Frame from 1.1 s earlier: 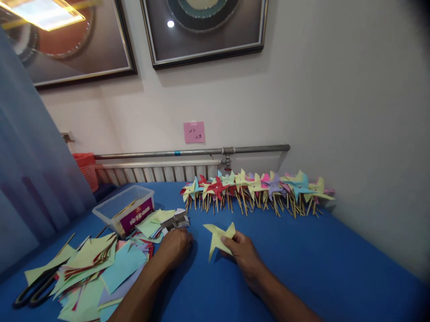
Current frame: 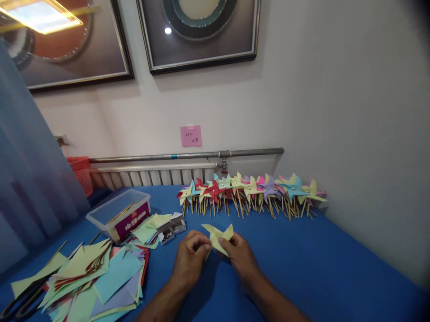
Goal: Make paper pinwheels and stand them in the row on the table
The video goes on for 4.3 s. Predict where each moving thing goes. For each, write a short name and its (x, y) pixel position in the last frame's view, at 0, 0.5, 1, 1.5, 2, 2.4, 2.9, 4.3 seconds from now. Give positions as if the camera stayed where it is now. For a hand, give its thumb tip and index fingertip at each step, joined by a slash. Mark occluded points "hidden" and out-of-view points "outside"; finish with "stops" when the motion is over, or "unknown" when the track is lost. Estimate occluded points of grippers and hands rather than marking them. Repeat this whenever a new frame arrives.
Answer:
pale yellow paper pinwheel: (218, 239) (216, 243) (215, 245) stops
right hand: (216, 235)/(216, 235) (211, 239)/(212, 239) (212, 241)/(213, 241) stops

